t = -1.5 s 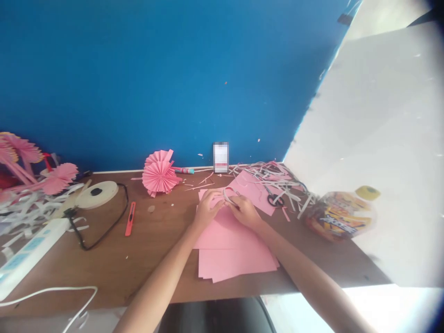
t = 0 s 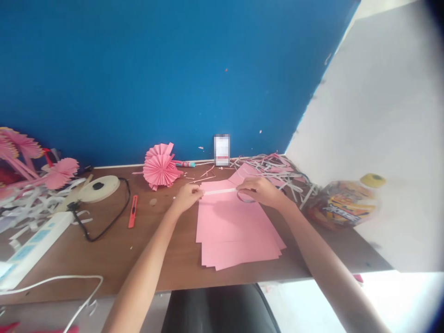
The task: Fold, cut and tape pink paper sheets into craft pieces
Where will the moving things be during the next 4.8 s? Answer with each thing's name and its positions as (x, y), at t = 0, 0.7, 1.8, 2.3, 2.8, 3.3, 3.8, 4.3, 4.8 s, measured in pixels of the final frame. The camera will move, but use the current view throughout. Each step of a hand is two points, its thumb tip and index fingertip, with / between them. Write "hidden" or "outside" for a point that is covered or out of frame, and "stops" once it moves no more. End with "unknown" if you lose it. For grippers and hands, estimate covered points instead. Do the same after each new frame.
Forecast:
thin roll of white tape: (246, 194) (263, 196) (264, 199) hidden hidden hidden hidden hidden hidden
right hand: (242, 190)/(236, 192) (255, 189)/(253, 193) (258, 197)/(255, 199) (259, 196)/(255, 198) stops

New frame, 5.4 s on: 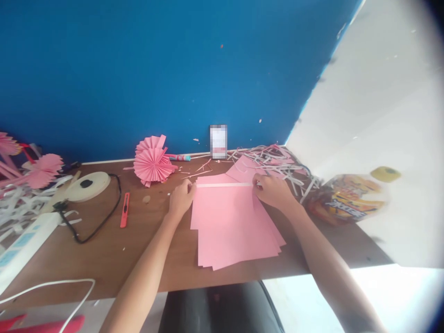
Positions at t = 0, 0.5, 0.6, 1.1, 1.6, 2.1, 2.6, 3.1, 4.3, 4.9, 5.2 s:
thin roll of white tape: hidden hidden hidden (249, 185) (248, 184) (248, 183) (247, 187) (247, 186) (253, 182) (256, 183) (260, 185)
pink paper half sheet: (223, 205) (214, 206) (213, 206) (206, 211) (204, 211) (204, 211) (205, 211) (204, 211) (201, 219) stops
left hand: (195, 185)/(191, 191) (194, 187)/(186, 191) (192, 188)/(183, 188) (234, 192)/(234, 185) (233, 190)/(232, 193) (231, 188)/(231, 192) (231, 189)/(232, 192) (230, 193)/(232, 194) (231, 193)/(229, 196) (240, 197)/(236, 176) (241, 196)/(238, 176)
right hand: (258, 185)/(257, 185) (250, 186)/(248, 186) (249, 187)/(247, 188) (245, 188)/(243, 189) (239, 191)/(237, 191) (239, 191)/(240, 193) (240, 191)/(241, 193) (238, 192)/(238, 191) (248, 186)/(242, 177) (243, 183)/(241, 175) (236, 193)/(231, 184)

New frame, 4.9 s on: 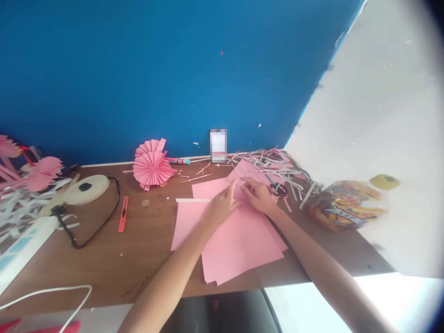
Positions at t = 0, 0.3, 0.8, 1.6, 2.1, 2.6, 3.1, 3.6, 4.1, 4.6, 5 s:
pink paper half sheet: (203, 223) (201, 222) (228, 209) (255, 213) (260, 219) (263, 221) (263, 221) (260, 219) (262, 221) (265, 217) (265, 213)
left hand: (240, 202)/(236, 180) (240, 201)/(237, 181) (209, 191)/(210, 185) (225, 193)/(227, 191) (227, 194)/(227, 192) (227, 200)/(230, 199) (228, 201)/(230, 201) (226, 199)/(229, 195) (226, 201)/(227, 205) (231, 203)/(231, 207) (228, 201)/(231, 201)
right hand: (242, 188)/(240, 179) (235, 198)/(230, 189) (254, 181)/(249, 176) (235, 193)/(229, 190) (233, 193)/(231, 195) (234, 196)/(233, 199) (233, 200)/(232, 201) (233, 197)/(232, 198) (234, 200)/(232, 202) (237, 199)/(238, 203) (235, 199)/(236, 201)

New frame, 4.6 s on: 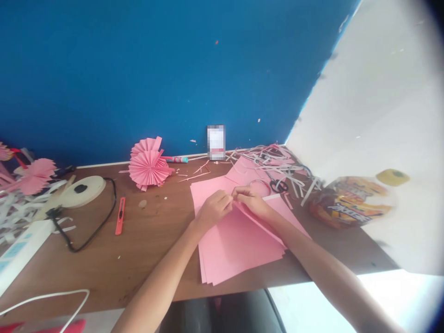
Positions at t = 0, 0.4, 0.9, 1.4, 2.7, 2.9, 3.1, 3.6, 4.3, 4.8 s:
pink paper half sheet: (266, 216) (265, 212) (265, 221) (259, 216) (258, 214) (252, 215) (248, 213) (234, 210) (228, 213) (229, 209)
left hand: (230, 202)/(230, 207) (227, 200)/(229, 200) (224, 198)/(225, 199) (203, 183)/(206, 183) (210, 186)/(213, 180) (229, 197)/(229, 196) (224, 195)/(225, 199) (210, 188)/(213, 187) (204, 187)/(206, 189) (206, 188)/(205, 186)
right hand: (236, 198)/(237, 202) (234, 198)/(234, 200) (238, 191)/(239, 193) (235, 191)/(235, 192) (231, 191)/(226, 187) (232, 192)/(224, 180) (231, 194)/(223, 180) (244, 186)/(239, 179) (242, 189)/(240, 188) (242, 189)/(235, 183)

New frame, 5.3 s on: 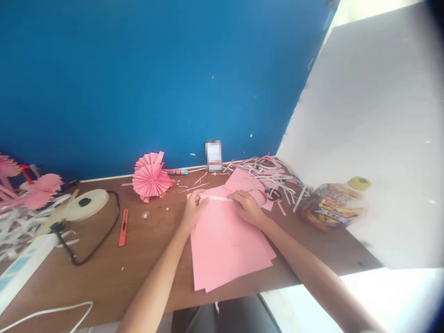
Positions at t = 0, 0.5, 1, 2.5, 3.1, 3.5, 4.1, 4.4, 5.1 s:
pink paper half sheet: (226, 220) (224, 225) (223, 225) (220, 215) (219, 223) (215, 214) (212, 212) (212, 213) (211, 217)
left hand: (208, 199)/(206, 193) (211, 203)/(215, 199) (219, 210)/(218, 213) (207, 201)/(210, 197) (219, 200)/(218, 204) (219, 189)/(216, 193) (220, 188)/(220, 187) (222, 188)/(221, 188) (222, 190)/(223, 190)
right hand: (236, 200)/(227, 199) (233, 202)/(226, 199) (229, 206)/(227, 207) (238, 194)/(237, 185) (234, 194)/(233, 187) (229, 187)/(226, 180) (226, 187)/(226, 180) (226, 187)/(226, 179) (226, 190)/(224, 182)

